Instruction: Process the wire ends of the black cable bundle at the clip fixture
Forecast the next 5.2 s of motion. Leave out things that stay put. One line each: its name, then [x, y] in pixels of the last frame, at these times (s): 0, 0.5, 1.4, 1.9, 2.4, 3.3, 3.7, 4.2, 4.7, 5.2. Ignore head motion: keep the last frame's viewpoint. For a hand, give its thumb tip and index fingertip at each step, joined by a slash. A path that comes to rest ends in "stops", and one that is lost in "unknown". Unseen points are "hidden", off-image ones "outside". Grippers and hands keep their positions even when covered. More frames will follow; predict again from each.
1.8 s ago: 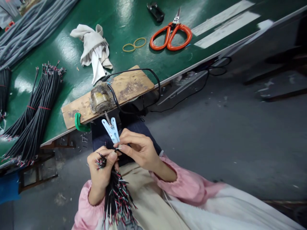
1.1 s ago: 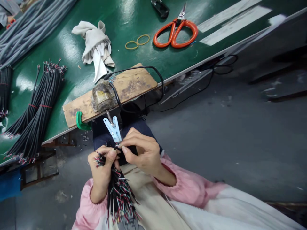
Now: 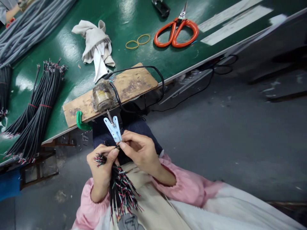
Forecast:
black cable bundle: [118, 183] [115, 185] [112, 181] [113, 182] [113, 190] [113, 188] [117, 188] [115, 186] [116, 179] [110, 185]
left hand: [120, 147]/[119, 150] [116, 146]/[116, 155] [119, 148]/[115, 149] [121, 150]/[116, 152] [138, 159]/[123, 163] [124, 156]/[121, 159] [126, 153]/[121, 159] [126, 156]/[120, 155] [122, 146]/[116, 148] [128, 151]/[121, 160]
right hand: [118, 142]/[117, 148] [113, 144]/[118, 148] [111, 116]/[108, 133] [122, 120]/[114, 133] [114, 154]/[113, 155] [117, 152]/[118, 154] [121, 145]/[120, 152] [117, 132]/[118, 137] [115, 116]/[107, 134] [118, 142]/[119, 145]

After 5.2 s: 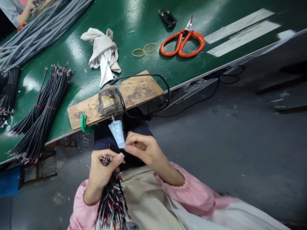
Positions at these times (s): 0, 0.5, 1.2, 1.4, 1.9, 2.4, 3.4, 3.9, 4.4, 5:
black cable bundle: [112, 191] [116, 192] [122, 189] [123, 188] [118, 195] [115, 189] [118, 194] [123, 195] [119, 197] [113, 194]
left hand: [131, 157]/[123, 166] [127, 157]/[123, 161] [123, 153]/[120, 159] [126, 157]/[119, 161] [130, 164]/[123, 162] [125, 151]/[122, 154] [132, 159]/[121, 162] [138, 162]/[126, 163] [129, 160]/[126, 167] [126, 164]/[126, 164]
right hand: [122, 147]/[122, 150] [126, 148]/[122, 155] [122, 151]/[123, 151] [120, 148]/[122, 154] [124, 135]/[122, 141] [117, 121]/[110, 138] [123, 148]/[124, 156] [121, 156]/[121, 158] [125, 160]/[124, 160] [126, 149]/[124, 154]

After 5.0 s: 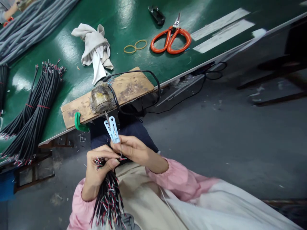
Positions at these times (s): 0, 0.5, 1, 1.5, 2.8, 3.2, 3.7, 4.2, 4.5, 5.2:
black cable bundle: [109, 188] [110, 183] [111, 183] [112, 190] [109, 187] [113, 185] [115, 186] [115, 179] [114, 183] [113, 185]
left hand: [121, 158]/[121, 158] [117, 149]/[115, 148] [120, 150]/[119, 153] [132, 157]/[120, 161] [117, 148]/[110, 160] [122, 149]/[112, 160] [120, 155]/[113, 155] [121, 146]/[116, 149] [122, 148]/[118, 155] [117, 151]/[115, 156]
right hand: [120, 143]/[119, 149] [109, 113]/[105, 132] [120, 123]/[115, 136] [113, 152]/[113, 155] [117, 146]/[118, 152] [114, 143]/[116, 149] [113, 123]/[111, 135] [115, 115]/[108, 135] [121, 125]/[116, 134] [118, 142]/[118, 150]

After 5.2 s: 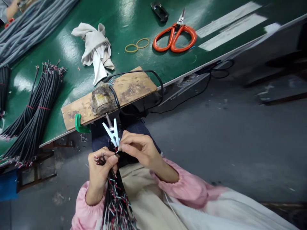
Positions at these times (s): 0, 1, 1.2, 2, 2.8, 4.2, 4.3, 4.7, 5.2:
black cable bundle: [114, 190] [117, 191] [115, 194] [111, 191] [115, 190] [120, 188] [119, 191] [115, 186] [117, 180]
left hand: [118, 154]/[116, 159] [124, 159]/[119, 158] [122, 158]/[117, 157] [128, 150]/[122, 162] [121, 154]/[118, 158] [122, 157]/[119, 158] [124, 160]/[120, 159] [122, 154]/[113, 159] [122, 147]/[114, 157]
right hand: [119, 145]/[119, 153] [117, 137]/[115, 143] [114, 123]/[110, 138] [119, 142]/[120, 146] [117, 153]/[115, 151] [121, 143]/[120, 150] [121, 133]/[118, 142] [111, 120]/[102, 134] [113, 118]/[103, 136]

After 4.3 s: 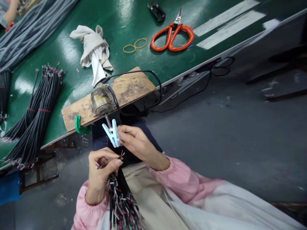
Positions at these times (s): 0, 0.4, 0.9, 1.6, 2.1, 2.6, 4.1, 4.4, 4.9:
black cable bundle: [119, 191] [116, 187] [118, 181] [112, 192] [115, 191] [115, 190] [116, 187] [115, 189] [110, 194]
left hand: [124, 160]/[120, 160] [122, 154]/[114, 159] [122, 148]/[115, 157] [133, 154]/[125, 163] [131, 160]/[121, 161] [122, 151]/[118, 156] [116, 148]/[116, 161] [116, 148]/[115, 165] [118, 158]/[120, 164]
right hand: [120, 134]/[118, 143] [110, 121]/[102, 135] [112, 119]/[103, 137] [111, 157]/[114, 158] [113, 151]/[117, 158] [120, 141]/[119, 147] [112, 146]/[114, 150] [116, 145]/[117, 151] [114, 130]/[115, 139]

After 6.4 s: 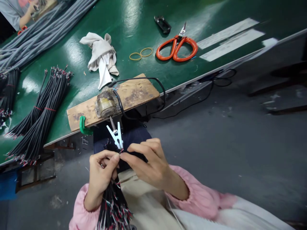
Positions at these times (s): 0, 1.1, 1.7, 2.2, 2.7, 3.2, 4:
black cable bundle: [112, 195] [112, 195] [115, 195] [114, 194] [112, 196] [111, 197] [117, 188]
left hand: [125, 154]/[120, 161] [120, 154]/[118, 165] [124, 156]/[119, 162] [117, 153]/[115, 163] [122, 159]/[119, 165] [126, 161]/[121, 165] [123, 150]/[121, 157]
right hand: [125, 154]/[120, 156] [122, 144]/[118, 153] [120, 151]/[120, 157] [117, 151]/[118, 156] [122, 157]/[115, 158] [124, 146]/[125, 151] [118, 119]/[109, 141]

